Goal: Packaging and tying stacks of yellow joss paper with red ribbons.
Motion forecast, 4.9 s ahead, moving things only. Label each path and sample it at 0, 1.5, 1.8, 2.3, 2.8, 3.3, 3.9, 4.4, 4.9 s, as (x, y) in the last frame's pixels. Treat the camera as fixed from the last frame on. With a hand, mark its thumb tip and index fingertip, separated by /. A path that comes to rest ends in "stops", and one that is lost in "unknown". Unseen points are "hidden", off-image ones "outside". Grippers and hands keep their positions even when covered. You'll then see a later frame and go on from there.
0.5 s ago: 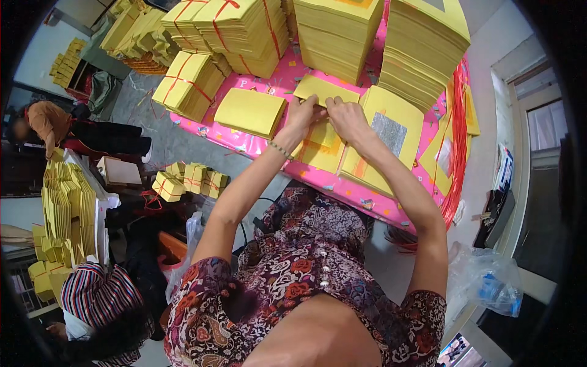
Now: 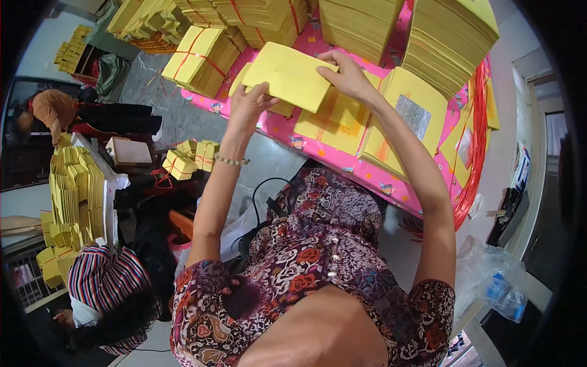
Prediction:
folded yellow joss paper: (290, 76) (262, 85) stops
yellow joss paper sheet with gold foil and orange border: (339, 112) (339, 112) (342, 106) (340, 96) (346, 84) (400, 114) (402, 120) stops
left hand: (264, 83)/(259, 79) (291, 123)/(289, 104) (312, 141)/(318, 119) (307, 127)/(315, 117) (310, 119)/(318, 104) (362, 156)/(381, 146) (355, 89)/(357, 68) outside outside
right hand: (317, 67)/(320, 59) (342, 146)/(340, 127) (340, 144)/(338, 123) (350, 130)/(350, 102) (376, 95)/(364, 83) (426, 147)/(425, 136) (392, 19)/(390, 13) outside outside

